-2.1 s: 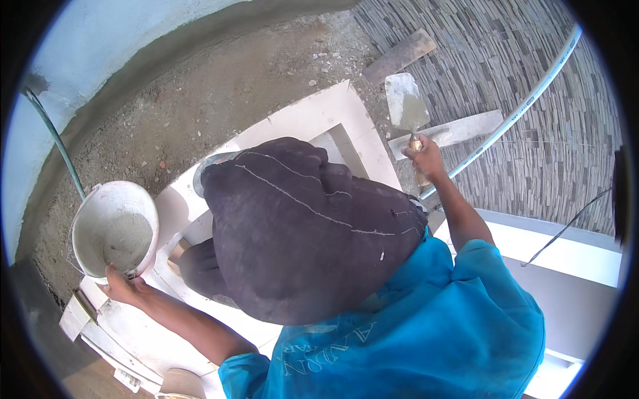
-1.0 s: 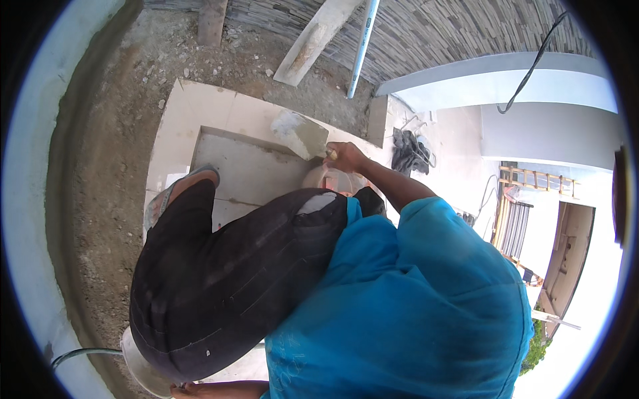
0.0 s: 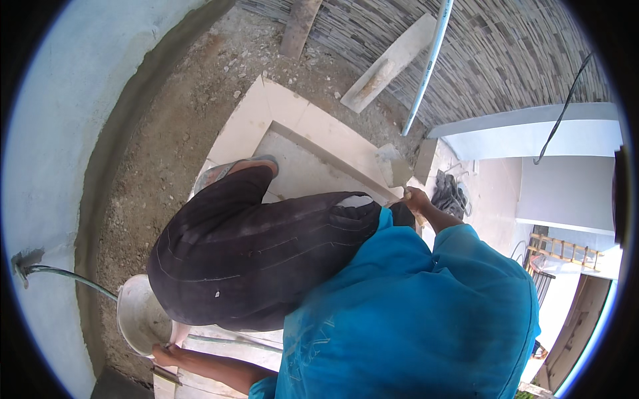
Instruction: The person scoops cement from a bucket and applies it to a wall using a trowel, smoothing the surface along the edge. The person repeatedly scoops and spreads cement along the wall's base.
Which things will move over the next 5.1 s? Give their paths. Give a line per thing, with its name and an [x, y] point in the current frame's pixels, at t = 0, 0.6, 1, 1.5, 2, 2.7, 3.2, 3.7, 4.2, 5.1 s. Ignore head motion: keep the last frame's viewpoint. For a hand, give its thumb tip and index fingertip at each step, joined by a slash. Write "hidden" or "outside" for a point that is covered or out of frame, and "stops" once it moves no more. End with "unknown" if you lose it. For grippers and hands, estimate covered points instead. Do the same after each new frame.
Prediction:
white cement bucket with wire handle: [146, 317] [147, 311] [164, 323] [176, 335] [204, 312] [197, 210] [190, 197] [191, 211] [226, 262] [231, 268]
steel trowel with wooden handle: [396, 170] [407, 157] [346, 61] [237, 63] [217, 80] [194, 185] [215, 192] [191, 179] [202, 131] [214, 160]
left hand: [154, 343]/[154, 346] [150, 340]/[142, 341] [182, 351]/[174, 357] [196, 355]/[195, 368] [227, 336]/[225, 345] [227, 216]/[220, 246] [223, 197]/[205, 236] [211, 217]/[203, 247] [248, 287]/[249, 292] [245, 284]/[252, 301]
right hand: [398, 202]/[402, 192] [403, 191]/[409, 184] [341, 97]/[350, 95] [253, 82]/[258, 74] [239, 76]/[237, 72] [197, 141]/[187, 144] [215, 156]/[211, 156] [199, 140]/[197, 143] [215, 107]/[211, 109] [222, 134]/[215, 135]

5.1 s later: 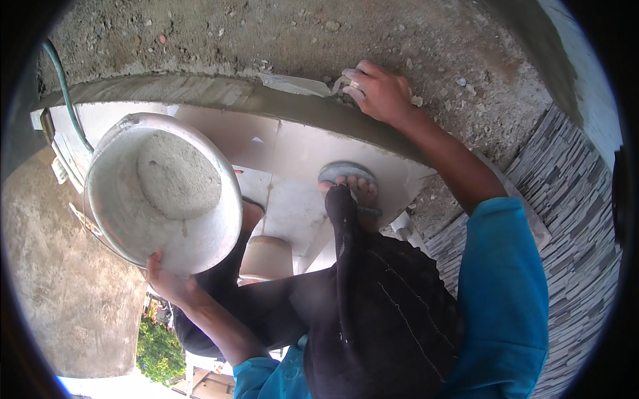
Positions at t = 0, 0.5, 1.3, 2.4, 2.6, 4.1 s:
white cement bucket with wire handle: [164, 194] [162, 193] [161, 196] [161, 189] [162, 187] [175, 182]
steel trowel with wooden handle: [303, 86] [288, 94] [309, 83] [319, 115] [329, 120] [269, 112]
left hand: [156, 251]/[149, 242] [154, 252]/[151, 243] [153, 253]/[148, 248] [152, 250]/[154, 240] [152, 252]/[153, 239] [170, 243]/[137, 226]
right hand: [348, 92]/[347, 76] [337, 100]/[333, 82] [361, 96]/[360, 79] [383, 131]/[376, 110] [392, 139]/[384, 116] [351, 138]/[344, 107]

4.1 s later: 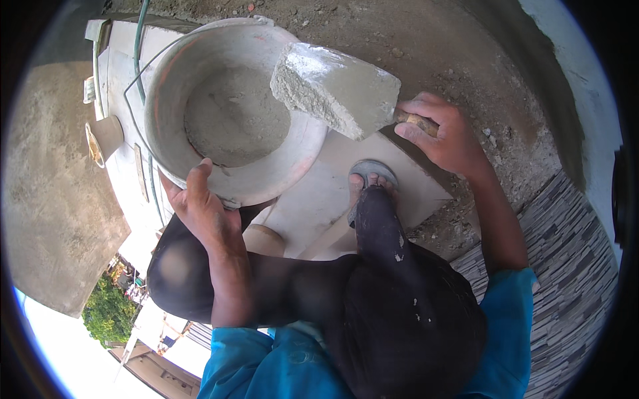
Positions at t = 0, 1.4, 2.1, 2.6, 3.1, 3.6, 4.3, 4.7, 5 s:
white cement bucket with wire handle: [237, 112] [201, 121] [203, 119] [200, 119] [194, 118] [189, 114] [189, 103] stops
steel trowel with wooden handle: [341, 92] [393, 122] [394, 132] [405, 125] [419, 139] [417, 150] [426, 166] [419, 136] [410, 135]
left hand: [206, 162]/[173, 139] [175, 176]/[161, 164] [171, 171]/[172, 171] [168, 168]/[169, 167] [166, 170]/[166, 161] [157, 164]/[154, 158] [151, 147]/[153, 137] [152, 150]/[153, 139] [152, 153]/[152, 143]
right hand: [401, 133]/[400, 110] [429, 143]/[429, 129] [435, 160]/[435, 143] [442, 149]/[441, 133] [449, 159]/[449, 144] [452, 171]/[453, 157] [461, 192]/[462, 178] [454, 160]/[454, 146] [446, 157]/[444, 143]

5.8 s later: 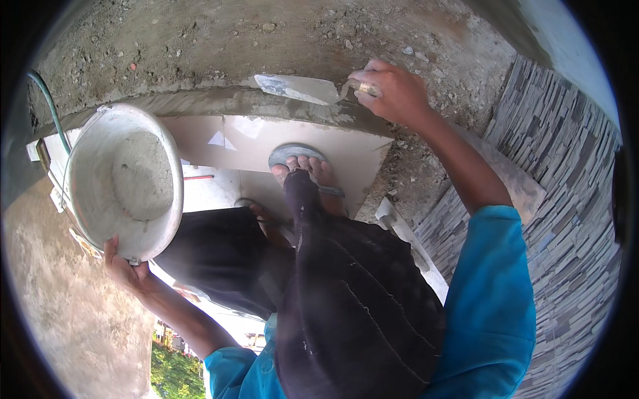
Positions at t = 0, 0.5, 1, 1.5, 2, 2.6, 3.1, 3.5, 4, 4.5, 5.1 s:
white cement bucket with wire handle: [125, 183] [128, 182] [133, 177] [136, 183] [150, 193] [148, 178] [143, 180] [142, 167] [122, 172] stops
steel trowel with wooden handle: [303, 90] [275, 91] [265, 110] [280, 63] [203, 151] [219, 78] [319, 26] [372, 60] [383, 85] [371, 96] [358, 105]
left hand: [113, 237]/[112, 228] [115, 237]/[114, 228] [119, 234]/[109, 222] [134, 237]/[110, 215] [176, 214]/[125, 205] [152, 181]/[109, 178] [126, 205]/[109, 184] [114, 222]/[102, 203] [99, 219]/[97, 206] [100, 222]/[96, 213] [102, 222]/[101, 212]
right hand: [361, 95]/[355, 79] [327, 91]/[321, 77] [330, 109]/[316, 93] [344, 104]/[337, 76] [248, 143]/[231, 125] [282, 92]/[272, 75] [376, 71]/[374, 48] [413, 89]/[412, 70] [415, 100]/[413, 86] [408, 101]/[402, 88] [403, 106]/[396, 95]

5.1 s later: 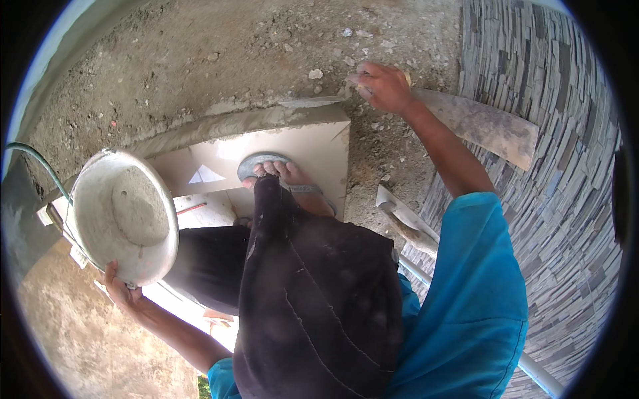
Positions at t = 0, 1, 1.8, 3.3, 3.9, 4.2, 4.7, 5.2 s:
white cement bucket with wire handle: [125, 217] [125, 218] [125, 216] [94, 196] [94, 154] [135, 106] [147, 63] [252, 36]
steel trowel with wooden handle: [318, 101] [332, 115] [309, 104] [329, 104] [342, 123] [351, 90] [188, 66] [309, 76]
left hand: [114, 262]/[113, 255] [114, 261]/[112, 253] [112, 261]/[108, 250] [84, 267]/[84, 252] [68, 226]/[65, 209] [86, 174]/[70, 144] [121, 128]/[93, 79] [187, 77]/[173, 13]
right hand: [362, 89]/[351, 79] [387, 100]/[375, 89] [352, 91]/[340, 81] [374, 93]/[364, 84] [398, 113]/[385, 99] [409, 98]/[401, 77] [246, 87]/[245, 63] [334, 160]/[346, 133]

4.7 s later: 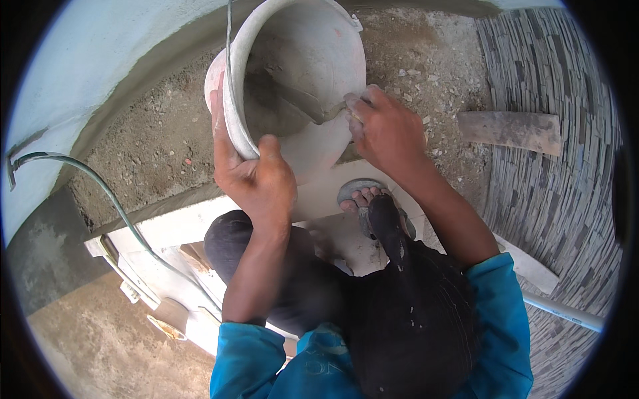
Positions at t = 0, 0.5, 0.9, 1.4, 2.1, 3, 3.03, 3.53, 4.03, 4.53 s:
white cement bucket with wire handle: [292, 88] [378, 78] [341, 58] [263, 61] [245, 58] [243, 55] [239, 55] [221, 51] [226, 46] [240, 48]
steel trowel with wooden handle: [300, 102] [405, 109] [459, 167] [406, 160] [401, 157] [402, 177] [402, 177] [405, 182] [416, 197] [401, 161]
left hand: [261, 142]/[226, 93] [335, 103]/[317, 51] [297, 78]/[279, 43] [228, 79]/[215, 64] [202, 83]/[199, 78] [198, 96]/[189, 77] [196, 97]/[184, 78] [173, 73]/[175, 75] [174, 69]/[178, 68] [185, 74]/[186, 67]
right hand: [353, 120]/[350, 101] [429, 172]/[430, 152] [455, 206]/[462, 196] [415, 189]/[418, 180] [412, 186]/[417, 175] [413, 203]/[416, 194] [412, 204]/[415, 194] [415, 214]/[420, 202] [424, 225]/[429, 212] [409, 192]/[412, 181]

